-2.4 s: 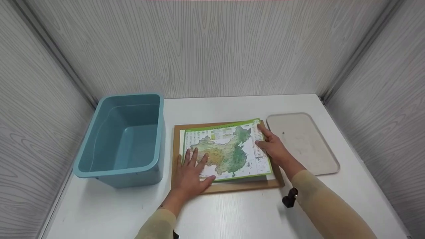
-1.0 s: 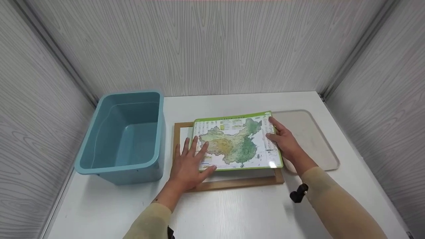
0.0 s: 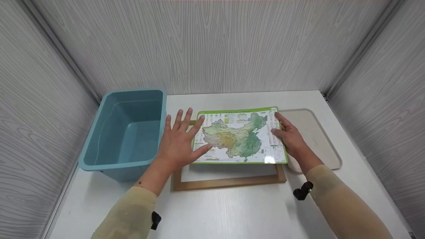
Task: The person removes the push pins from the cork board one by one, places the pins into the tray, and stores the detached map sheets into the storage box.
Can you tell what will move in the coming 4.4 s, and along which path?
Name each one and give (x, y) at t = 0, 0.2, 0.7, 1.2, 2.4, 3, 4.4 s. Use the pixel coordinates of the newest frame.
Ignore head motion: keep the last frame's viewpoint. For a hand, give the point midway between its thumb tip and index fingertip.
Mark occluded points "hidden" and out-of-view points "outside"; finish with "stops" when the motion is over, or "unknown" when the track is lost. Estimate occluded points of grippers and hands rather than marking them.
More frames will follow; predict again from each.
left hand: (204, 128) (194, 127) (162, 139) (160, 163) (179, 170) (185, 167) unknown

